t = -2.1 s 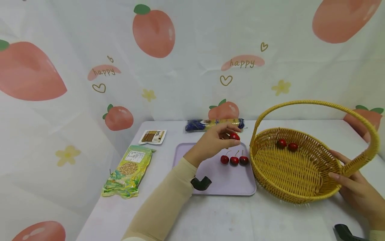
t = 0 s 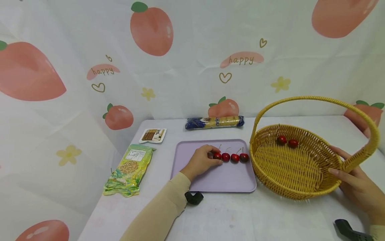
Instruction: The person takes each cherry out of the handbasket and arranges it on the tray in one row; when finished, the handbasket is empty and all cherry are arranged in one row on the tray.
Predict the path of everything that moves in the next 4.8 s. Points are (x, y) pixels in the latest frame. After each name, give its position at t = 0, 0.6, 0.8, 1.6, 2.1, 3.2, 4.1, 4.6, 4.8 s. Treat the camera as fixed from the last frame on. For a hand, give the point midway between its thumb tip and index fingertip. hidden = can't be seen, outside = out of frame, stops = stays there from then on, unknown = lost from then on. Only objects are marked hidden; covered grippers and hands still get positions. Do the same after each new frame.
red cherry: (282, 140) (282, 140) (282, 140) (282, 140) (282, 140) hidden hidden (289, 144) (289, 140)
left hand: (220, 159) (219, 151) (219, 147) (268, 129) (295, 117) (300, 122) (287, 140) (296, 137) (296, 132)

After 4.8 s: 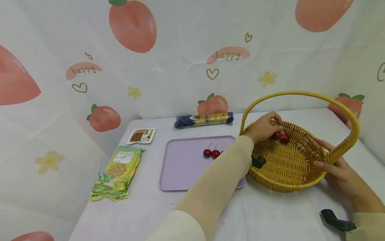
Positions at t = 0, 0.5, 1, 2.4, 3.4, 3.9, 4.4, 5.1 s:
red cherry: (277, 135) (285, 130) (284, 128) (195, 144) (197, 151) stops
left hand: (283, 127) (293, 128) (291, 130) (197, 145) (198, 151) stops

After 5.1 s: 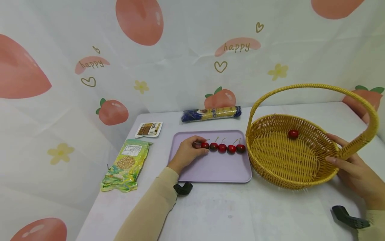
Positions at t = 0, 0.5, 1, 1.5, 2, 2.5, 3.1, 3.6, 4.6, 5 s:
red cherry: (293, 135) (293, 135) (293, 135) (293, 135) (293, 135) (293, 135) (293, 135) (293, 135) (305, 124) (316, 123)
left hand: (206, 146) (203, 131) (227, 128) (280, 121) (313, 111) (314, 102) (303, 117) (302, 129) (308, 125) (319, 122)

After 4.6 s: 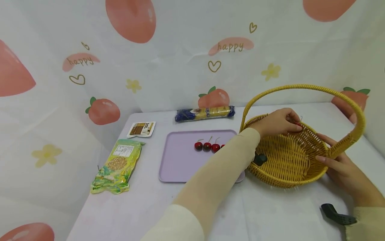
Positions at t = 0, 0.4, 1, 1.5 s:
red cherry: (297, 125) (307, 124) (264, 131) (203, 131)
left hand: (300, 126) (311, 124) (269, 132) (208, 132)

